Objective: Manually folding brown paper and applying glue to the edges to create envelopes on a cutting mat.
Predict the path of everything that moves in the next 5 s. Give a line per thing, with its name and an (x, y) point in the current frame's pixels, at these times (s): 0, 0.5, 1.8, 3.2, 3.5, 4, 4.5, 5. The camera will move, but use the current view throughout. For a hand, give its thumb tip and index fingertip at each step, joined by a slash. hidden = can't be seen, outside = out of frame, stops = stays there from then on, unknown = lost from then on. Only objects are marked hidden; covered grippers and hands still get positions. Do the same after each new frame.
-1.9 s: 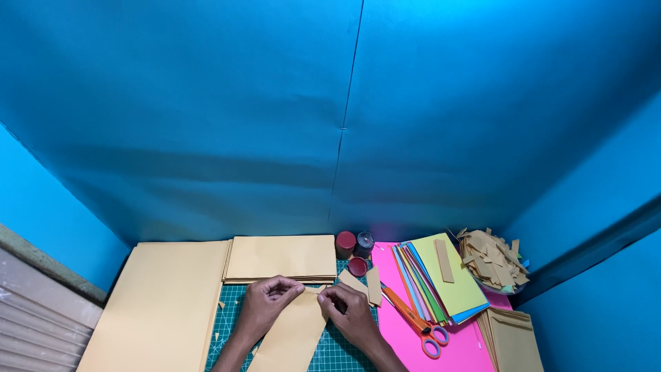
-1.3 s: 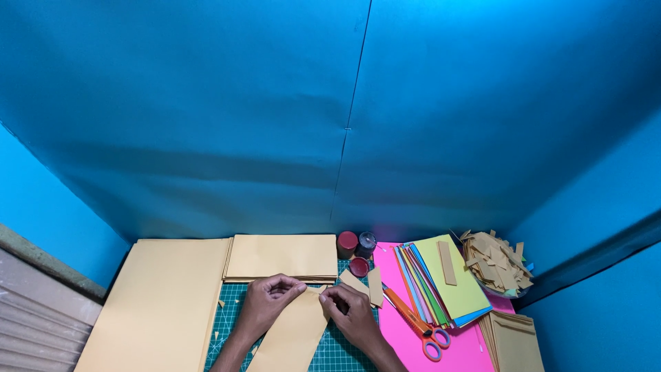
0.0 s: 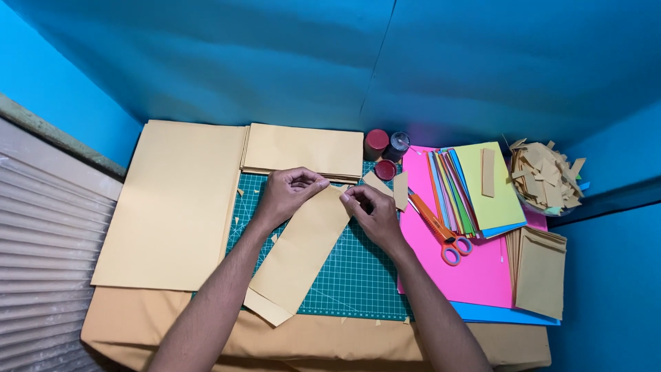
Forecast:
long brown paper envelope: (299, 253) (298, 254) (309, 198) (299, 157) (306, 153) (308, 154) stops
left hand: (326, 184)/(325, 180) (325, 185)/(324, 179) (309, 166)/(302, 175) (326, 234)/(314, 190) (318, 216)/(316, 207) (323, 217)/(318, 205) (316, 214)/(311, 197) (314, 217)/(302, 200)
right hand: (344, 197)/(343, 196) (344, 197)/(341, 195) (336, 219)/(335, 199) (341, 213)/(339, 206) (336, 213)/(337, 203) stops

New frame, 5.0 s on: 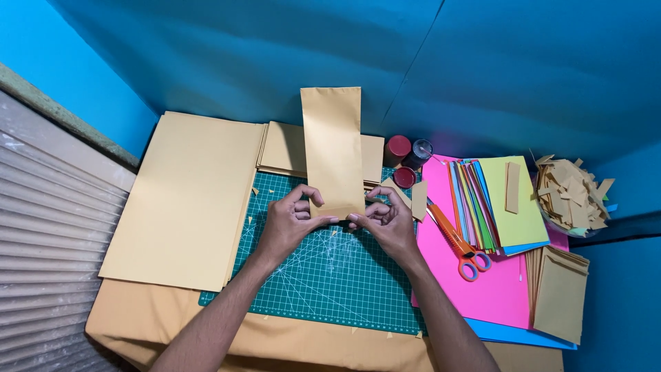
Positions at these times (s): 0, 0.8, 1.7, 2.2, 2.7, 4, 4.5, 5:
long brown paper envelope: (334, 155) (333, 156) (327, 159) (337, 157) (337, 156) (315, 163) (315, 166) (316, 169)
left hand: (332, 221)/(321, 202) (334, 220)/(320, 193) (338, 225)/(319, 186) (338, 222)/(321, 191) (338, 222)/(323, 195) (312, 192)/(274, 157) (319, 196)/(275, 159) (323, 198)/(272, 160)
right hand: (352, 218)/(367, 195) (352, 218)/(366, 193) (354, 220)/(356, 202) (351, 220)/(351, 212) (349, 220)/(351, 214) (370, 210)/(372, 183) (368, 207)/(367, 190) (369, 207)/(368, 202)

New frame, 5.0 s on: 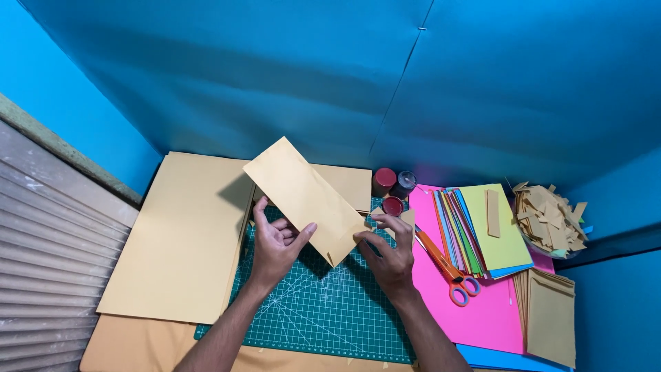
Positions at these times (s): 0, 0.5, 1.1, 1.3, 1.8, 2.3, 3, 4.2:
long brown paper envelope: (309, 202) (328, 208) (315, 204) (312, 199) (314, 199) (314, 196) (317, 190) (315, 187)
left hand: (315, 228)/(268, 194) (286, 209)/(255, 188) (276, 211)/(267, 204) (282, 208)/(268, 193) (312, 234)/(297, 242) (286, 223)/(260, 203) (282, 219)/(270, 194) (297, 224)/(297, 211)
right hand: (360, 236)/(358, 231) (383, 226)/(386, 218) (371, 222)/(374, 216) (363, 227)/(371, 211) (363, 230)/(374, 209) (366, 227)/(372, 210) (370, 223)/(371, 209) (353, 230)/(354, 218)

